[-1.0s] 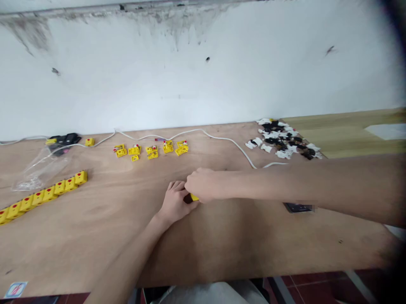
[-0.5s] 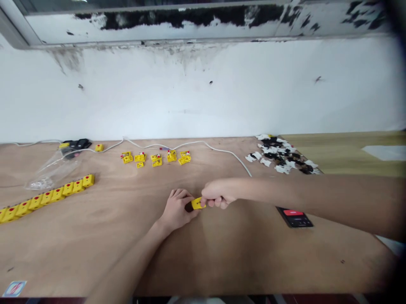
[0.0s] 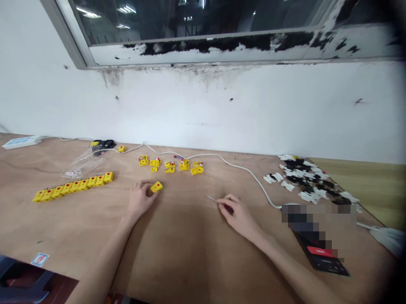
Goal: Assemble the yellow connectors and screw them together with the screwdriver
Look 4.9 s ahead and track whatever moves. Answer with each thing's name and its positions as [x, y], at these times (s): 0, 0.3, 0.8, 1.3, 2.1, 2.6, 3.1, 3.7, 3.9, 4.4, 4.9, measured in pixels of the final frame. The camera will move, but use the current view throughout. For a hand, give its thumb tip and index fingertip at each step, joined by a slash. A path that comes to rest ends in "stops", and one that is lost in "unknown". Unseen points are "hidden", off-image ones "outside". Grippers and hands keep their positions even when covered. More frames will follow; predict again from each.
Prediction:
assembled yellow connector: [156, 187] [124, 180] [118, 176] stops
small screwdriver: [223, 204] [220, 210] [219, 210] [220, 207] [227, 207] [230, 205] [232, 208] [232, 208] [232, 208] [232, 208] hidden
yellow connector base half: [197, 171] [197, 171] [197, 171] [197, 171] [192, 195] [195, 212] [184, 208] [183, 204] [183, 204] [184, 203] [177, 190]
yellow connector cover half: [199, 165] [199, 165] [199, 165] [199, 165] [195, 190] [200, 205] [198, 204] [205, 201] [206, 201] [211, 199] [224, 196]
small white and red insert: hidden hidden hidden hidden hidden hidden [200, 208] [208, 208] [208, 212] stops
left hand: [158, 191]/[155, 187] [128, 185]/[117, 180] [128, 184]/[118, 176] [191, 178]/[189, 165] [195, 197]/[199, 184] [200, 216]/[201, 194] [189, 213]/[187, 204] [188, 205]/[187, 200] [188, 203]/[187, 201] [189, 207]/[190, 200] [170, 194]/[178, 193]
right hand: [221, 204]/[216, 203] [219, 209]/[212, 205] [219, 209]/[213, 206] [227, 219]/[215, 200] [228, 211]/[219, 205] [228, 205]/[223, 199] [201, 211]/[202, 204] [218, 211]/[204, 202] [215, 209]/[206, 203] [216, 206]/[211, 202] [232, 196]/[226, 193]

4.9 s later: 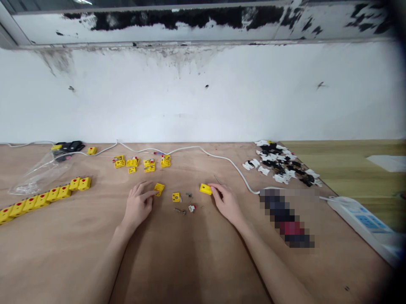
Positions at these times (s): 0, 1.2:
yellow connector base half: [159, 189] [165, 207]
left hand: [150, 196]/[158, 193] [165, 213]/[169, 202]
right hand: [213, 188]/[207, 186] [220, 190]/[218, 180]

